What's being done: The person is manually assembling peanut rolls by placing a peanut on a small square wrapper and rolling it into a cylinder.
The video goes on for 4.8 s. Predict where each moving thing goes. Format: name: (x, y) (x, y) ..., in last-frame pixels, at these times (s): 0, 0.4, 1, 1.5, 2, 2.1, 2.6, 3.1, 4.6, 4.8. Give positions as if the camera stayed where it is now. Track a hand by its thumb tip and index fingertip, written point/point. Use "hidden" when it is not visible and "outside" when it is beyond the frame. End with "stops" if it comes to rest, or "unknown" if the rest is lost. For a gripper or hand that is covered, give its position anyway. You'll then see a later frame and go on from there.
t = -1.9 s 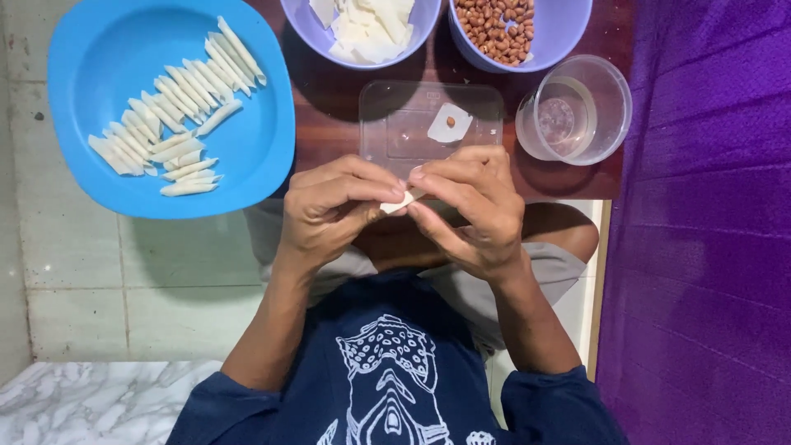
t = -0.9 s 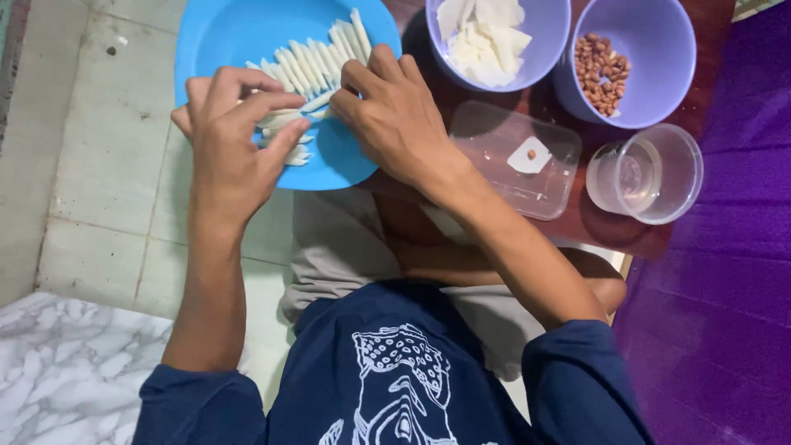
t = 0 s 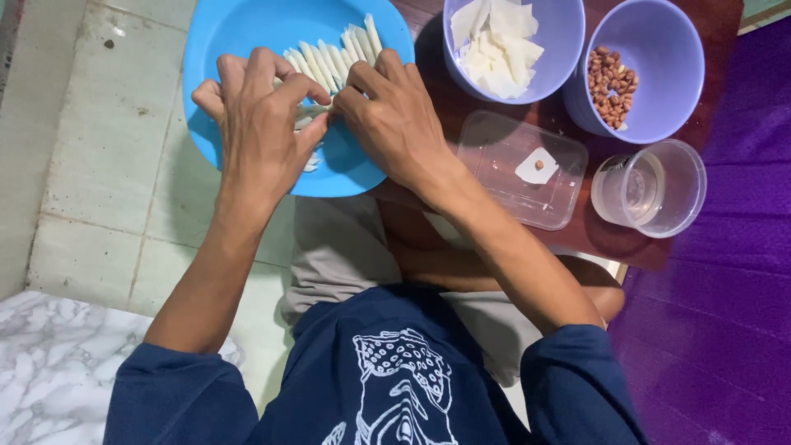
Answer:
rolled white wrapper: (316, 110) (317, 110) (347, 115) stops
white square wrapper: (538, 166) (538, 166) (538, 166) (538, 166) (540, 184) (535, 187) stops
single peanut: (539, 164) (539, 164) (539, 164) (539, 164) (541, 182) (540, 184) (536, 194) (531, 203) hidden hidden
left hand: (327, 112)/(324, 101) (326, 116)/(323, 103) (343, 137)/(336, 113) (522, 195)/(523, 181) (545, 177)/(549, 166) (547, 180)/(551, 171) (548, 177)/(551, 164) (538, 210)/(529, 206) stops
right hand: (342, 106)/(344, 104) (346, 108)/(342, 102) (394, 147)/(411, 150) (561, 203)/(576, 184) (563, 199)/(586, 180) (547, 195)/(578, 170) (548, 213)/(574, 181) (550, 208)/(568, 184) (542, 207)/(576, 175) (540, 206)/(573, 176)

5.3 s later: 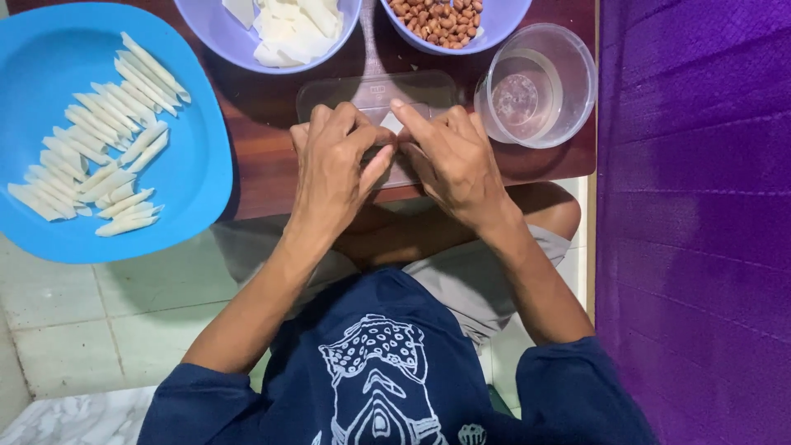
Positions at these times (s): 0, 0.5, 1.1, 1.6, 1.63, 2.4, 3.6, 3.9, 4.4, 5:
white square wrapper: (392, 126) (388, 125) (388, 123) (391, 121) (391, 122) (393, 120) (390, 151) (386, 156) (363, 163) (376, 169)
left hand: (396, 146)/(391, 146) (391, 144)/(387, 147) (391, 145)/(388, 144) (387, 143)/(386, 138) (387, 142)/(385, 138) (386, 136)/(383, 134) (401, 168)/(391, 150) (401, 174)/(394, 159) (389, 179)/(373, 167) (389, 178)/(375, 170)
right hand: (404, 139)/(395, 100) (403, 138)/(387, 92) (402, 134)/(388, 94) (401, 130)/(390, 92) (400, 128)/(390, 90) (397, 129)/(392, 79) (405, 165)/(442, 93) (407, 165)/(428, 101) (386, 193)/(416, 140) (382, 200)/(427, 113)

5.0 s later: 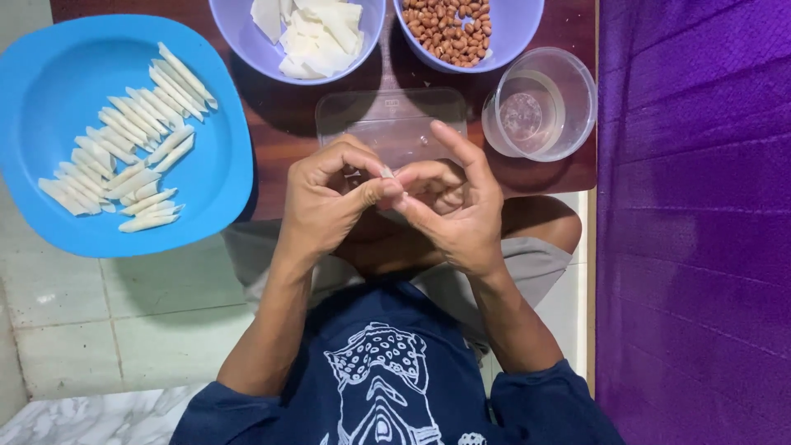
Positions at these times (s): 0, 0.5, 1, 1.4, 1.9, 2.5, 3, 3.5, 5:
white square wrapper: (388, 174) (401, 166) (411, 164) (434, 173) (457, 167) (462, 162) (471, 171) (478, 188) (465, 180)
left hand: (401, 184)/(387, 175) (405, 176)/(399, 163) (424, 182)/(416, 167) (438, 183)/(434, 175) (456, 175)/(455, 175) (455, 174)/(459, 173) (464, 183)/(467, 181) (468, 201)/(473, 197) (467, 188)/(465, 183)
right hand: (393, 204)/(440, 122) (406, 180)/(463, 122) (420, 179)/(482, 125) (448, 173)/(498, 123) (561, 135)/(540, 149) (521, 164)/(528, 155) (488, 180)/(494, 178) (487, 180)/(492, 192) (499, 193)/(496, 168)

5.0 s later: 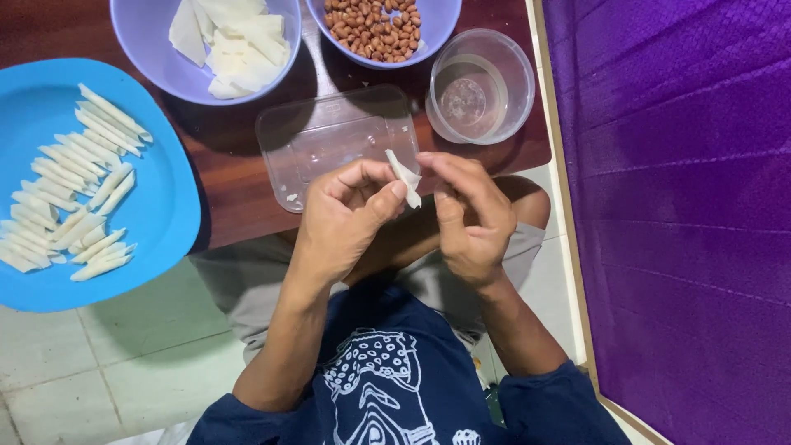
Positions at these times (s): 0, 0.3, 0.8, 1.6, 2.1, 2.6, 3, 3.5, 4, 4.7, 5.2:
white square wrapper: (404, 178) (403, 177) (394, 184) (384, 206) (366, 221) (145, 241) (7, 240) (5, 238) (1, 238) (32, 232) (56, 227)
left hand: (407, 186)/(406, 180) (411, 185)/(405, 174) (405, 195)/(394, 186) (401, 226)/(391, 208) (361, 212)/(361, 205) (119, 253)/(118, 248) (54, 234)/(35, 221) (43, 242)/(19, 222) (35, 238)/(11, 219) (121, 231)/(111, 211) (235, 87)/(230, 51)
right hand: (437, 186)/(429, 162) (437, 192)/(442, 156) (415, 203)/(455, 154) (400, 215)/(426, 137) (376, 215)/(391, 128) (198, 230)/(149, 158) (93, 197)/outside (92, 200)/outside (82, 196)/outside (215, 169)/(173, 158) (273, 126)/(240, 62)

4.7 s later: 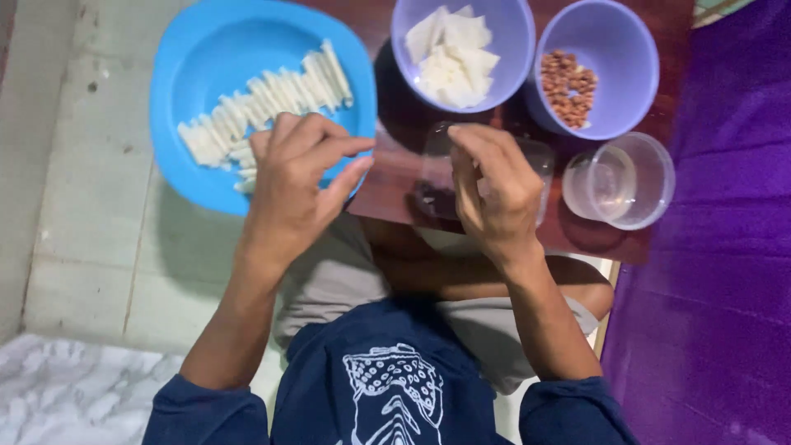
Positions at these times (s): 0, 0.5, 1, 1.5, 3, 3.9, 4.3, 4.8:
white square wrapper: (301, 126) (326, 125) stops
white square wrapper: hidden hidden hidden (537, 115) (513, 192) (509, 187) (513, 180) (525, 189)
left hand: (368, 164)/(372, 146) (472, 96)/(487, 69) (464, 105)/(449, 69) (497, 122)/(531, 65) (503, 192)/(505, 187) (510, 206)/(494, 202) (493, 182)/(489, 186) (520, 180)/(526, 177)
right hand: (460, 152)/(455, 131) (534, 143)/(565, 89) (526, 138)/(563, 89) (536, 148)/(576, 99) (515, 192)/(546, 162) (517, 186)/(554, 149) (525, 190)/(545, 159) (529, 194)/(547, 162)

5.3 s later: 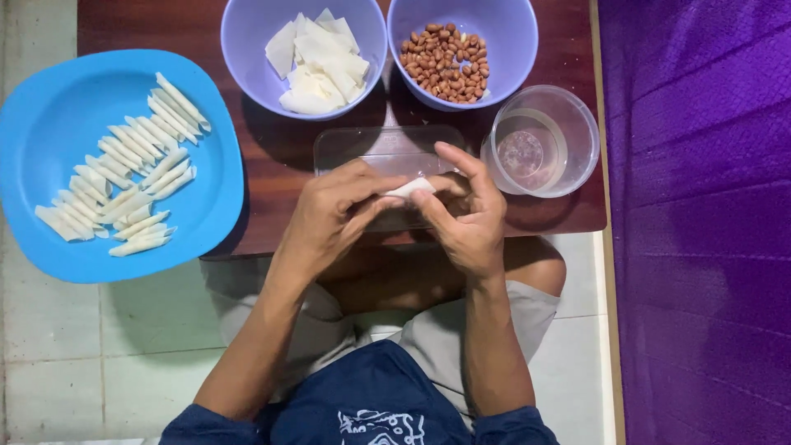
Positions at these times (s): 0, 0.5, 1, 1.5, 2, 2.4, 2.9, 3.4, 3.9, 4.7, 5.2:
white square wrapper: (410, 189) (410, 187) (392, 186) (384, 181) (394, 183) (392, 190) (392, 192) (396, 200) stops
left hand: (396, 200)/(407, 182) (394, 198)/(405, 183) (381, 181)/(382, 160) (369, 170)/(373, 174) (385, 192)/(378, 179) (386, 213)/(376, 191) (385, 212)/(381, 194) (387, 187)/(391, 160) (402, 111)/(406, 103) (397, 106)/(412, 78) (397, 109)/(410, 78)
right hand: (419, 196)/(443, 144) (412, 207)/(437, 155) (420, 194)/(432, 146) (404, 190)/(429, 127) (406, 189)/(406, 159) (403, 200)/(403, 182) (402, 201)/(403, 193) (463, 149)/(465, 148) (450, 93)/(436, 73) (504, 54)/(483, 18) (475, 92)/(468, 79)

